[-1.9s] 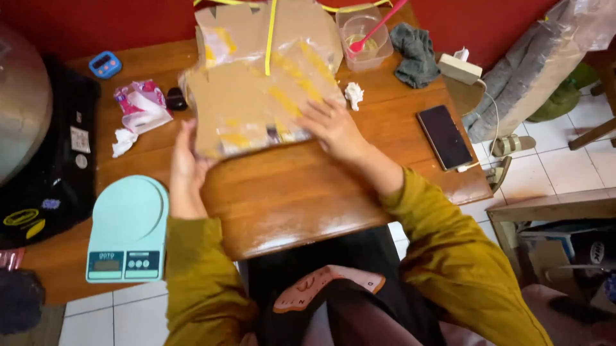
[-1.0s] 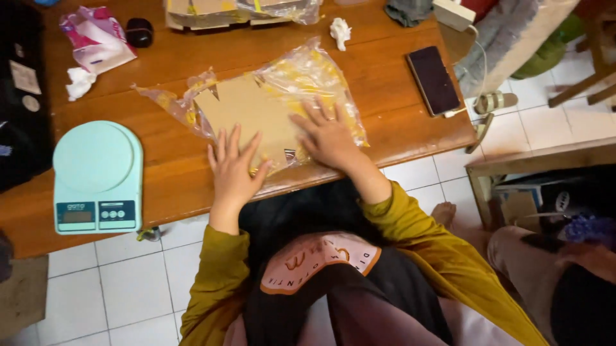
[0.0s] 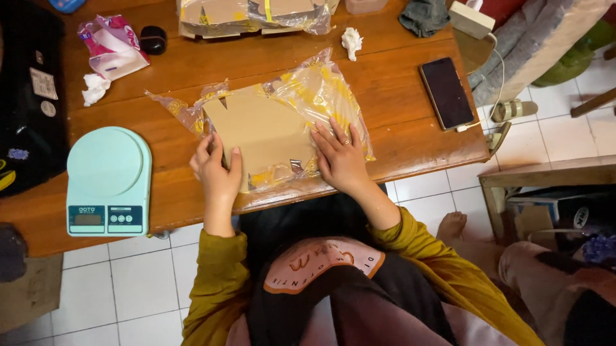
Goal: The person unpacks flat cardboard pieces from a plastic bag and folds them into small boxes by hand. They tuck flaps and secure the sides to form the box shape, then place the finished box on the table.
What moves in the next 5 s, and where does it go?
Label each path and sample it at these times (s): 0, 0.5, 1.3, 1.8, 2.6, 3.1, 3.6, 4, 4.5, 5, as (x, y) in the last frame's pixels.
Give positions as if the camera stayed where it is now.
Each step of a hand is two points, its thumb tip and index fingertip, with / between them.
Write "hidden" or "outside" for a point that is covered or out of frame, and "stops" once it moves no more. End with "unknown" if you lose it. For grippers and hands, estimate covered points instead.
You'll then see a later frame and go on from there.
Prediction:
clear and yellow plastic bag of flat cardboard: (287, 125) (287, 125) (289, 123) (309, 68) stops
brown die-cut cardboard box blank: (277, 128) (278, 129) (271, 129) (263, 130) (261, 135) (224, 152) (188, 101) (283, 140) (287, 133) (287, 133)
crumpled white tissue: (351, 42) (351, 42) (351, 42) (351, 42) (351, 42) (351, 42) (351, 42) (351, 42) (333, 41) (83, 81)
left hand: (237, 151)/(218, 134) (242, 151)/(220, 138) (220, 150)/(198, 130) (216, 153)/(194, 129) (224, 176)/(225, 159) (195, 177)/(196, 165) (159, 155)/(114, 120) (203, 164)/(235, 153) (188, 173)/(204, 156) (81, 162)/(88, 145)
right hand: (319, 153)/(312, 133) (320, 154)/(312, 133) (318, 151)/(312, 129) (251, 146)/(232, 136) (190, 105)/(202, 106) (118, 178)/(112, 160) (306, 75)/(297, 44) (367, 128)/(339, 129) (338, 52)/(323, 43) (91, 92)/(88, 89)

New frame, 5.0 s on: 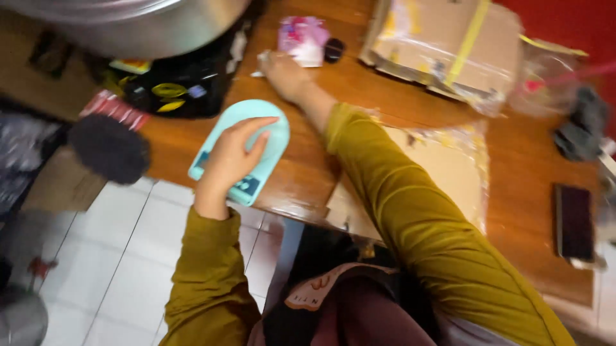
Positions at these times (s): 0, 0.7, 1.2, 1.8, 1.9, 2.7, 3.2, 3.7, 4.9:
brown die-cut cardboard box blank: (419, 178) (419, 178) (419, 178) (419, 178) (419, 178) (413, 194) (407, 186) (408, 182) (264, 203)
crumpled white tissue: (264, 58) (151, 133) (163, 135) stops
crumpled white tissue: (259, 72) (147, 143) (155, 140) stops
mint green kitchen scale: (243, 151) (243, 151) (243, 151) (239, 135) (244, 139) stops
left hand: (266, 133)/(275, 121) (185, 165)/(171, 153) (235, 205)/(222, 165) (287, 146)/(281, 116) (314, 104)/(315, 91) (407, 168)/(421, 143) (378, 187)/(370, 156) (348, 168)/(327, 142) (249, 264)/(248, 239)
right hand: (264, 69)/(263, 65) (166, 144)/(153, 126) (266, 143)/(270, 119) (312, 107)/(312, 91) (320, 97)/(320, 80) (452, 168)/(452, 148) (461, 209)/(480, 189) (479, 191)/(488, 180) (326, 171)/(325, 149)

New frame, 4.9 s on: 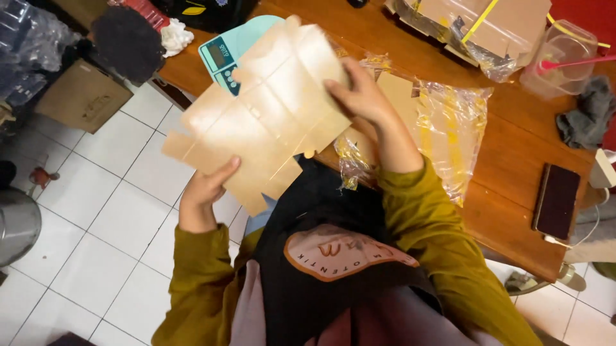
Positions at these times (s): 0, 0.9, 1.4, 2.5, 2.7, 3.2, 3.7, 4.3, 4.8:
brown die-cut cardboard box blank: (262, 113) (220, 148) (218, 150) (244, 138) (231, 151) (323, 127) (387, 126) (407, 141) (388, 122)
left hand: (237, 162)/(240, 142) (209, 190)/(199, 172) (195, 205)/(187, 183) (226, 180)/(224, 160) (242, 179)/(239, 162) (284, 134)/(281, 123) (371, 106)/(371, 100) (458, 131)/(442, 77) (379, 83)/(386, 81)
right hand: (325, 84)/(329, 67) (266, 107)/(246, 82) (271, 119)/(261, 111) (301, 94)/(284, 80) (250, 151)/(260, 98) (385, 121)/(378, 105) (419, 142)/(431, 114) (399, 157)/(405, 135) (420, 144)/(416, 121)

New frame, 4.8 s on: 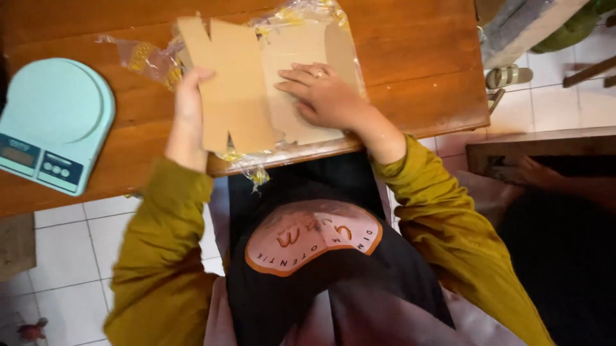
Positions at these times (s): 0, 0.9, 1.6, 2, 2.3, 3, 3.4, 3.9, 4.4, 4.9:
brown die-cut cardboard box blank: (265, 86) (282, 76) (266, 93) (261, 87) (270, 92) (269, 92) (271, 90) (256, 96) (268, 100) (266, 100)
left hand: (210, 74)/(218, 63) (252, 88)/(218, 45) (204, 99)/(170, 57) (188, 87)/(158, 54) (229, 113)/(221, 70) (275, 116)/(254, 74) (273, 118)/(235, 67) (191, 94)/(188, 82) (215, 91)/(214, 92) (215, 93)/(213, 99)
right hand: (297, 104)/(278, 85) (276, 115)/(258, 102) (321, 58)/(294, 37) (322, 45)/(320, 22) (323, 50)/(325, 27) (326, 64)/(337, 36) (328, 48)/(331, 40) (331, 43)/(333, 25) (340, 53)/(339, 59) (343, 86)/(329, 73)

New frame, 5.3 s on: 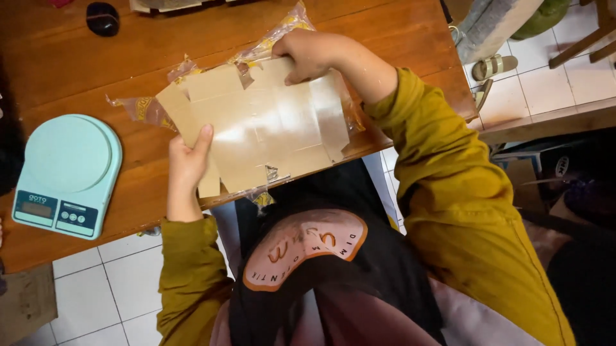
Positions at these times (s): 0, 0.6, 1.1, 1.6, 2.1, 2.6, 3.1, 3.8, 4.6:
brown die-cut cardboard box blank: (258, 123) (258, 126) (271, 117) (271, 119) (273, 122) (278, 123) (279, 124) (271, 108) (272, 107)
left hand: (208, 128)/(207, 123) (210, 126)/(214, 128) (222, 118)/(221, 109) (218, 118)/(218, 108) (211, 106)/(188, 79) (210, 104)/(205, 89) (210, 124)/(216, 117) (229, 178)/(234, 140) (227, 153)/(222, 143)
right hand: (290, 82)/(288, 70) (296, 108)/(281, 89) (269, 69)/(269, 73) (267, 107)/(265, 90) (247, 87)/(249, 87) (248, 108)/(233, 93) (251, 107)/(239, 93) (256, 71)/(243, 64) (253, 169)/(245, 141)

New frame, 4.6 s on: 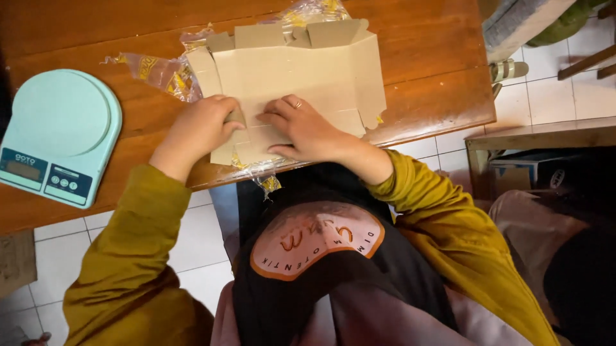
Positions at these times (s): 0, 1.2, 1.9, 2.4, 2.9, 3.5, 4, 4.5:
left hand: (240, 130)/(235, 119) (263, 120)/(266, 104) (280, 137)/(275, 117) (297, 119)/(294, 111) (310, 151)/(318, 110) (328, 121)/(324, 91) (332, 114)/(332, 95) (330, 119)/(327, 104)
right hand: (267, 150)/(262, 119) (300, 145)/(290, 95) (308, 120)/(305, 112) (312, 115)/(313, 107) (330, 117)/(335, 118) (333, 117)/(346, 87) (373, 121)/(372, 105) (364, 117)/(361, 105)

